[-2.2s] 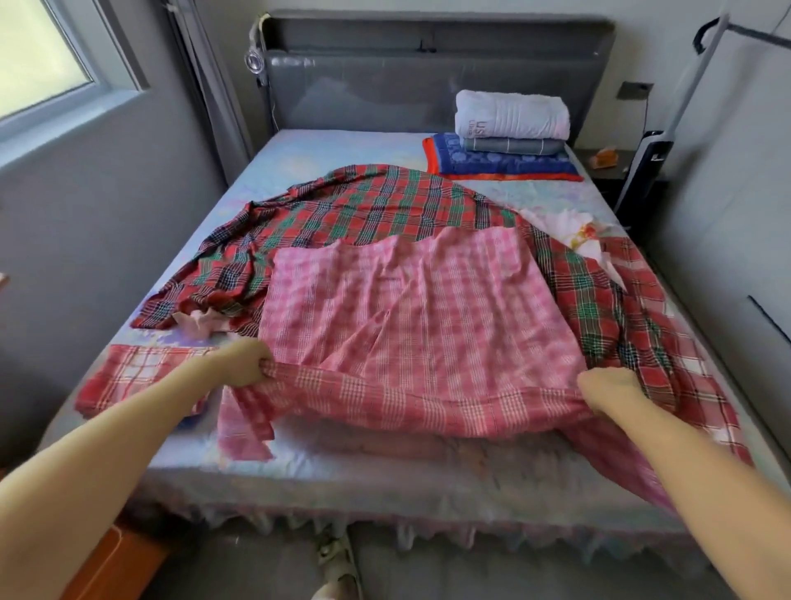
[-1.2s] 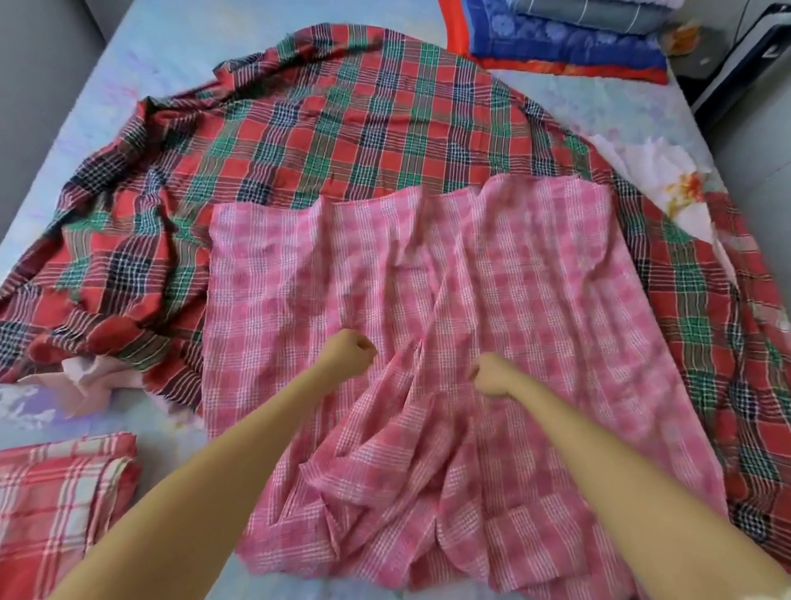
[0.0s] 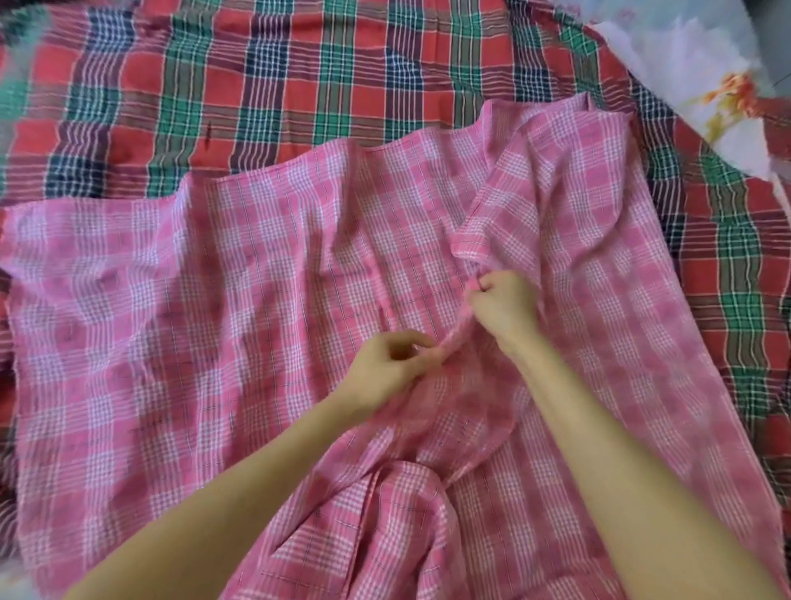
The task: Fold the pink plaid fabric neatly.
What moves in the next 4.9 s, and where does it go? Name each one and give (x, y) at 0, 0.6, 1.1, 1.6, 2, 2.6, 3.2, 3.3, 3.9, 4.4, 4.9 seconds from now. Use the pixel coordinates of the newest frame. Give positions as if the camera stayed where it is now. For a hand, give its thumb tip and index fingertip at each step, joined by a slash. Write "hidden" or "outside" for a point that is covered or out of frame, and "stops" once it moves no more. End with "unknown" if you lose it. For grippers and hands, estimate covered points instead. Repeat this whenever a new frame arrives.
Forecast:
pink plaid fabric: (395, 322) (418, 318) (386, 343) (357, 332) (329, 329) (219, 297) (116, 289) (150, 292) (152, 342) (215, 442) (270, 552)
left hand: (439, 348)/(436, 349) (430, 354)/(419, 369) (296, 343)/(292, 344) (265, 262)/(266, 271) (68, 269)/(73, 268) (13, 221)/(12, 221) outside outside outside outside outside
right hand: (465, 286)/(470, 305) (496, 320)/(515, 276) (486, 305)/(496, 322) (337, 222)/(359, 207) (282, 197)/(288, 199) outside outside outside outside outside outside

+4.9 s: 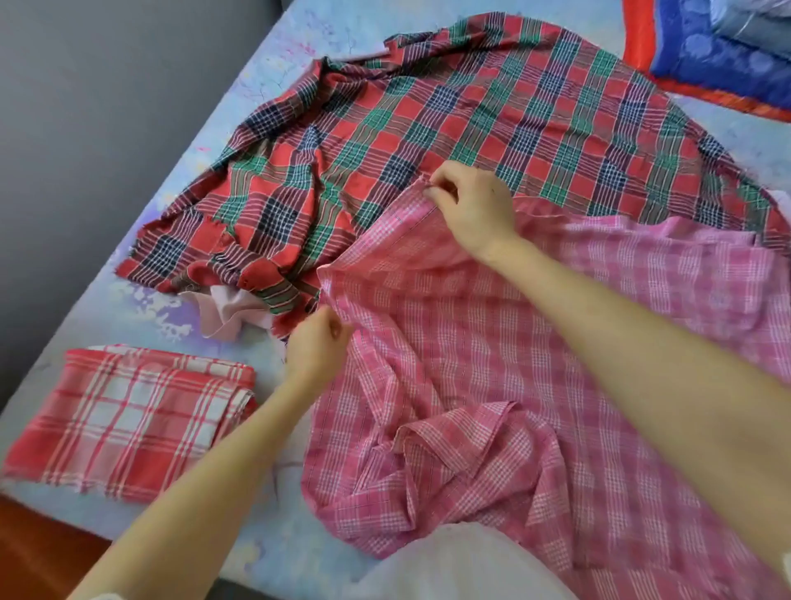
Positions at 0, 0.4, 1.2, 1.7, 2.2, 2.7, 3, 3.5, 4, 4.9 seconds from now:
pink plaid fabric: (531, 390) (547, 458) (647, 551) outside outside outside outside outside hidden hidden
left hand: (345, 321)/(333, 332) (412, 469)/(408, 443) (519, 482)/(494, 473) (565, 575)/(547, 548) (620, 587)/(586, 564) outside outside outside unknown
right hand: (425, 182)/(430, 193) (460, 318)/(465, 319) (501, 413)/(498, 401) (568, 555)/(555, 553) (636, 586)/(611, 596) outside outside outside unknown

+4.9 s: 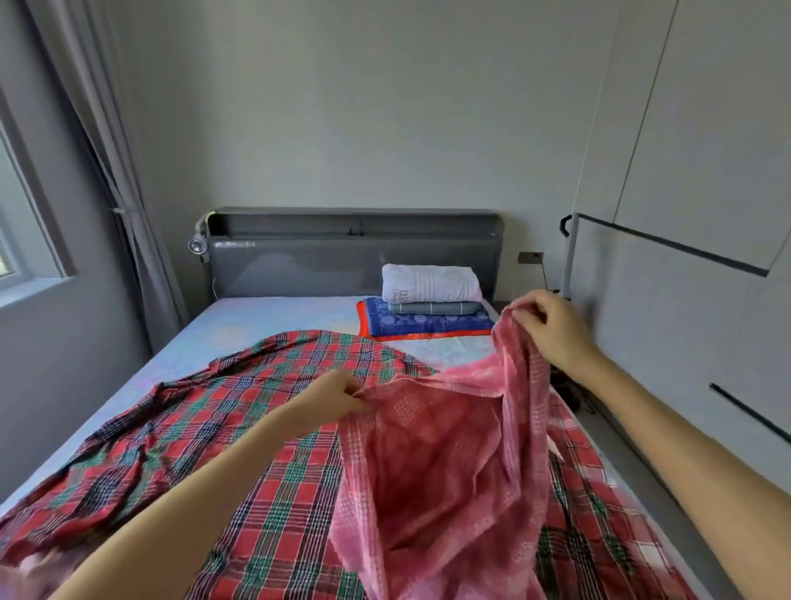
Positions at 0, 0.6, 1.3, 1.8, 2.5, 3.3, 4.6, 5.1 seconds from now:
pink plaid fabric: (451, 482) (418, 540) (381, 511) (377, 509) (394, 494) (398, 513) (414, 518) (405, 523)
left hand: (374, 408)/(370, 413) (373, 434)/(377, 432) (251, 434)/(253, 416) (322, 441)/(314, 418) (290, 414)/(296, 421) (273, 449)/(272, 458) (292, 459)/(292, 459) (268, 422)/(268, 425)
right hand: (514, 312)/(507, 309) (402, 391)/(389, 390) (389, 354)/(384, 341) (379, 349)/(374, 336) (405, 324)/(399, 319) (426, 327)/(417, 324) (469, 339)/(459, 330) (457, 360)/(448, 345)

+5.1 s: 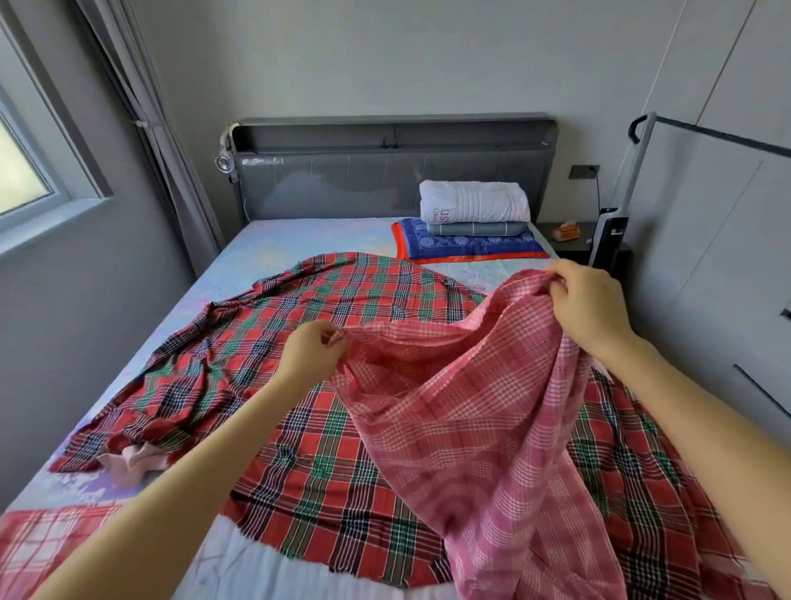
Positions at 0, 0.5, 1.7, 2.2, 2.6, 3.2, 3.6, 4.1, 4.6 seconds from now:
pink plaid fabric: (494, 439) (478, 469) (465, 492) (475, 433) (468, 313) (510, 318) (501, 326) (463, 288) (449, 138)
left hand: (345, 339)/(344, 342) (388, 351)/(387, 354) (394, 351)/(376, 359) (355, 308)/(362, 315) (279, 236)/(279, 233) (345, 325)/(342, 337) (339, 334)/(347, 344) (299, 250)/(310, 257) (290, 23)/(289, 24)
right hand: (554, 276)/(541, 260) (390, 366)/(392, 353) (368, 379)/(374, 389) (467, 256)/(463, 257) (606, 101)/(600, 101) (590, 80)/(584, 90) (577, 124)/(573, 126) (595, 116)/(591, 113) outside

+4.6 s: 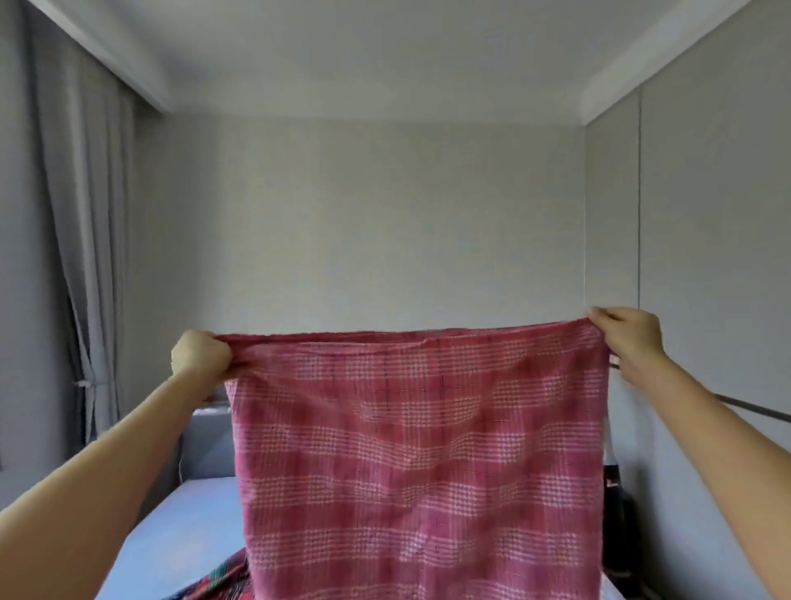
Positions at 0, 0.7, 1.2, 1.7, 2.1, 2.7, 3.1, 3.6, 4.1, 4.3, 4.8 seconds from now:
pink plaid fabric: (418, 476) (378, 392) (362, 429) outside outside outside outside outside outside outside outside
left hand: (232, 352)/(232, 350) (229, 273)/(237, 264) (155, 278)/(156, 247) outside unknown
right hand: (588, 303)/(588, 304) (503, 254)/(502, 254) (563, 239)/(561, 241) (687, 486)/(695, 491) outside unknown

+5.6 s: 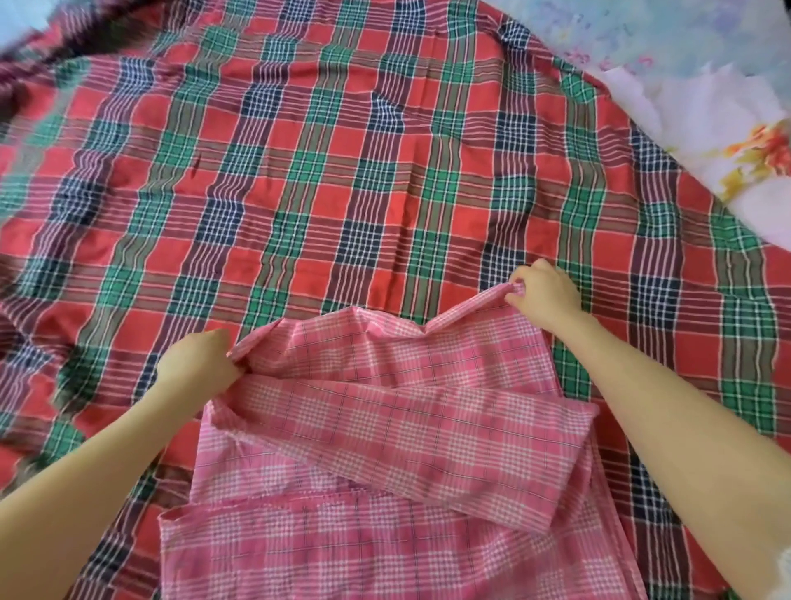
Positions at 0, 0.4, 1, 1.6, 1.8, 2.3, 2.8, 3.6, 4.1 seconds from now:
pink plaid fabric: (395, 470) (394, 450) (398, 451) (393, 464) (388, 468) (407, 477) (427, 461) (396, 436) (401, 466)
left hand: (240, 362)/(221, 349) (158, 329)/(168, 324) (194, 307)/(190, 313) (258, 355)/(265, 321) (331, 412)/(347, 361) (464, 388)/(473, 382) (501, 317)/(491, 340) (293, 299)/(273, 309) (269, 356)/(257, 366)
right hand: (506, 292)/(512, 279) (543, 280)/(553, 290) (504, 279)/(511, 268) (466, 477)/(459, 434) (511, 485)/(482, 429) (557, 369)/(574, 413) (579, 310)/(574, 326) (545, 286)/(547, 276) (509, 309)/(510, 300)

